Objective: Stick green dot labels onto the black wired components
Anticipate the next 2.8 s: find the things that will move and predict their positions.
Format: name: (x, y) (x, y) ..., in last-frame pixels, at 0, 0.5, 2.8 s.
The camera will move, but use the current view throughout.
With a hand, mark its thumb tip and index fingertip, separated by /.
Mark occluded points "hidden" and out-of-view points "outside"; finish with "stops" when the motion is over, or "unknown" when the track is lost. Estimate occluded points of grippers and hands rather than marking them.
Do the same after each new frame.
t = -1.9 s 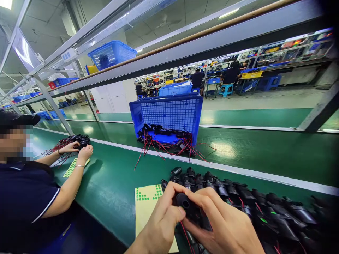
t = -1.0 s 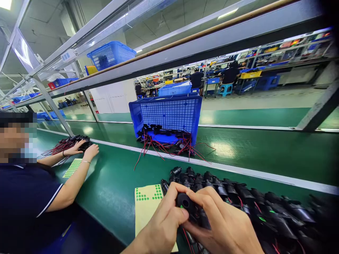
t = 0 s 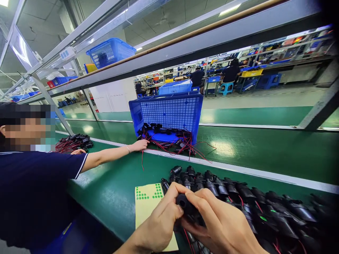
yellow sheet of green dot labels: (148, 210) (148, 210) (218, 244)
left hand: (183, 208)/(191, 202) (188, 215)/(195, 199) (217, 234)/(196, 209)
right hand: (188, 203)/(180, 192) (198, 206)/(179, 193) (283, 239)/(282, 238)

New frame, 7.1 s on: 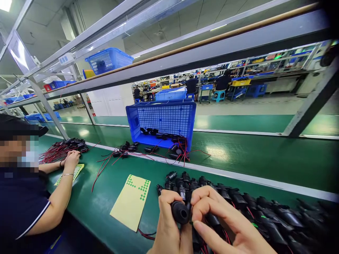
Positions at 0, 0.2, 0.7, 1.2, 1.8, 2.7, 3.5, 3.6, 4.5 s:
black wired pump component: (180, 213) (180, 214) (181, 213) (182, 213) (189, 218) (179, 208) (186, 210) (187, 210) (195, 229)
green dot label: hidden hidden hidden hidden hidden (179, 213) (186, 214) (187, 213) hidden
left hand: (185, 213)/(182, 204) (185, 214)/(182, 205) (184, 215)/(182, 205) (187, 214)/(181, 205) (193, 220)/(190, 209) (180, 212)/(185, 200) (183, 214)/(191, 203) (184, 218)/(191, 201) (196, 243)/(199, 222)

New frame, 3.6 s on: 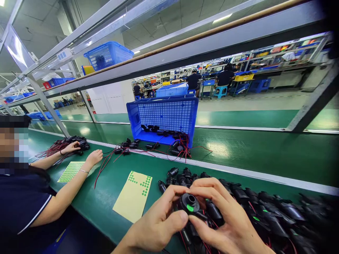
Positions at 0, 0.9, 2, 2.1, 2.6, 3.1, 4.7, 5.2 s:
yellow sheet of green dot labels: (133, 198) (133, 198) (133, 198) (133, 198) (133, 198) (135, 195) (158, 214) (139, 206)
black wired pump component: (191, 205) (196, 224) (124, 219) (129, 202) (155, 180) (155, 177) stops
green dot label: (190, 208) hidden (119, 202) (128, 184) hidden hidden hidden hidden
left hand: (188, 213)/(194, 196) (199, 237)/(202, 216) (128, 221)/(135, 194) (129, 198)/(134, 186) (157, 178)/(155, 180) (141, 173)/(138, 168) (159, 195)/(161, 193) (170, 155)/(169, 152)
right hand: (196, 206)/(186, 194) (220, 232)/(206, 228) (205, 207)/(197, 199) (206, 202)/(199, 197) (202, 197)/(196, 195) (196, 203)/(190, 199) (180, 211)/(177, 221) unknown

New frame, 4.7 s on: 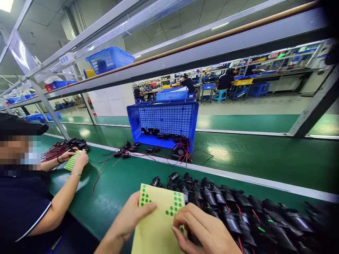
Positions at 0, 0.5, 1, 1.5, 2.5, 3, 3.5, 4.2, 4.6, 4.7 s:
yellow sheet of green dot labels: (158, 222) (136, 214) stops
black wired pump component: hidden hidden (171, 145) (155, 170) (193, 239) (191, 236) (189, 237) (184, 220) (182, 222) (182, 223)
green dot label: hidden hidden hidden (216, 194) hidden hidden hidden (183, 220) (181, 227) hidden
left hand: (160, 202)/(161, 199) (170, 159)/(169, 156) (175, 145)/(173, 143) (148, 152)/(161, 154) outside/(197, 232) outside/(198, 232) (195, 242)/(197, 229) (182, 224)/(190, 207) (179, 224)/(187, 213) (178, 227)/(187, 219)

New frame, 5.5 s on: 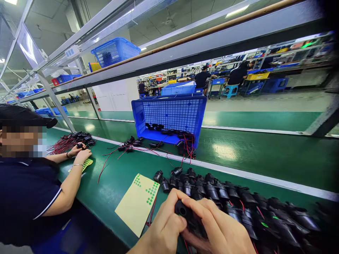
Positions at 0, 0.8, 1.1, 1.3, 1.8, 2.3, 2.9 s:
yellow sheet of green dot labels: (138, 205) (138, 205) (138, 205) (138, 205) (138, 205) (133, 204) (147, 216)
black wired pump component: (186, 213) (185, 210) (187, 207) (195, 206) (176, 177) stops
green dot label: hidden hidden (188, 207) (197, 200) hidden hidden hidden
left hand: (184, 221)/(192, 213) (184, 210)/(192, 203) (184, 219)/(191, 197) outside/(193, 231) unknown
right hand: (187, 217)/(181, 197) (187, 210)/(178, 193) (191, 212)/(179, 198) (198, 204)/(188, 189) (173, 175)/(174, 172) (179, 175)/(180, 172) (166, 198)/(163, 199)

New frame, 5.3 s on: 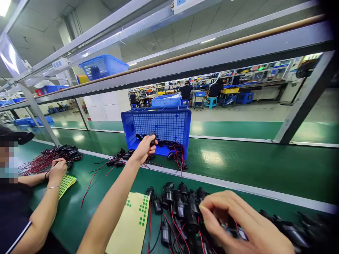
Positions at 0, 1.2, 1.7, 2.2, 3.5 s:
black wired pump component: (153, 140) outside (167, 253) outside (165, 250)
left hand: (157, 135)/(161, 139) outside/(173, 240) outside/(171, 240) outside/(169, 241) outside/(165, 233)
right hand: (204, 205)/(206, 215) (181, 246)/outside unknown

